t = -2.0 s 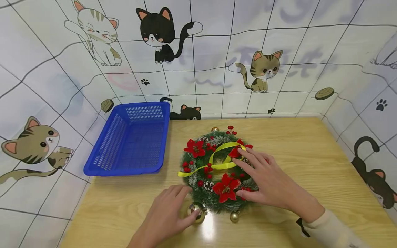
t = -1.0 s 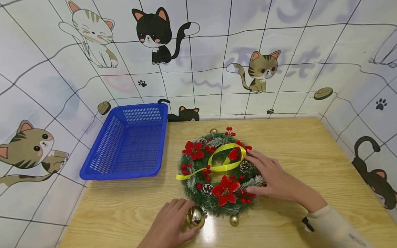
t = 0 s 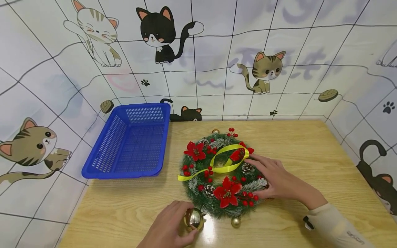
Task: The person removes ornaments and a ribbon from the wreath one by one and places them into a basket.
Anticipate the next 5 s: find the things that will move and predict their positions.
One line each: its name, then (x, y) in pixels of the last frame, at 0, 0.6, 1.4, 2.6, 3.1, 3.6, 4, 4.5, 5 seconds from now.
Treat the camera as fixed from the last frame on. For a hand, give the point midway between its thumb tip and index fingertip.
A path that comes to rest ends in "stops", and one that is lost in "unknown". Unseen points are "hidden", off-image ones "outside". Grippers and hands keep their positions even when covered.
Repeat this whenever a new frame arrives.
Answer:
large shiny pale gold ball ornament: (194, 219) (191, 216) (169, 191) (138, 165) (136, 164) stops
left hand: (199, 220) (196, 217) (172, 194) (141, 166) (139, 164) stops
right hand: (250, 177) (250, 179) (251, 178) (254, 181) (257, 178) stops

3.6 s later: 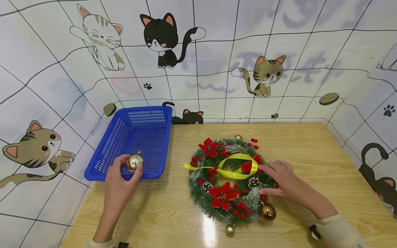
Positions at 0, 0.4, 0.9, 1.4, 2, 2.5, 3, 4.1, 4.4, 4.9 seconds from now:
large shiny pale gold ball ornament: (135, 163) (136, 163) (135, 164) (136, 164) (135, 165) (136, 164) (136, 164) (135, 170) (131, 170) (126, 170)
left hand: (138, 163) (139, 163) (139, 165) (138, 166) (139, 166) (140, 164) (141, 163) (145, 165) (151, 168) (160, 174)

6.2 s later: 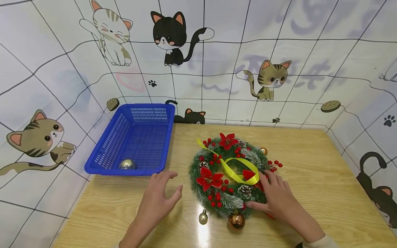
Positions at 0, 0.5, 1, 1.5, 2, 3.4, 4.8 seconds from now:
small matte gold ball ornament: (203, 218) (203, 218) (203, 218) (203, 218) (206, 211) (203, 209) (197, 207)
left hand: (182, 182) (185, 186) (194, 196) (199, 201) (203, 206) (200, 210) (195, 205)

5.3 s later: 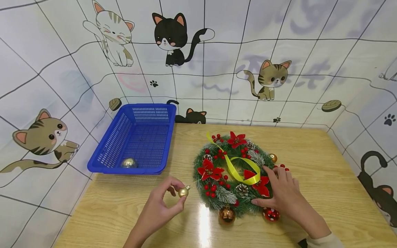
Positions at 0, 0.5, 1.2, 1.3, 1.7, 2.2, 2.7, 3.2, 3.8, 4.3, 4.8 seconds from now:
small matte gold ball ornament: (184, 193) (176, 186) (168, 178) (166, 176) (158, 174) (153, 172) (148, 171) (145, 169) (142, 165) stops
left hand: (188, 195) (180, 188) (171, 179) (169, 178) (161, 175) (156, 173) (152, 172) (148, 170) (143, 166) stops

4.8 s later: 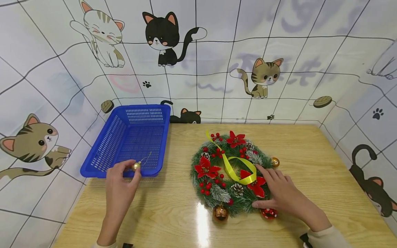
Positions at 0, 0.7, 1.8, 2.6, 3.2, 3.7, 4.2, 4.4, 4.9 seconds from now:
small matte gold ball ornament: (136, 167) (136, 166) (155, 146) stops
left hand: (139, 167) (139, 167) (140, 167) (148, 169) (166, 175) (177, 179) (189, 186) (193, 188) (198, 192)

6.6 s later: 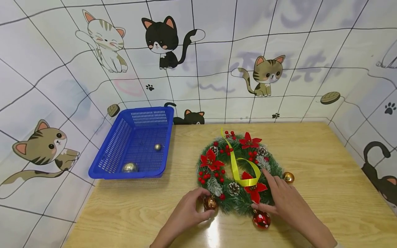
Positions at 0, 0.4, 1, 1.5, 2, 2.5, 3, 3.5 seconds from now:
shiny copper ball ornament: (210, 203) (207, 201) (203, 199) (201, 195) (195, 191) (186, 185) (179, 184) (173, 181)
left hand: (216, 204) (212, 203) (207, 201) (205, 198) (200, 194) (190, 187) (184, 185) (177, 182)

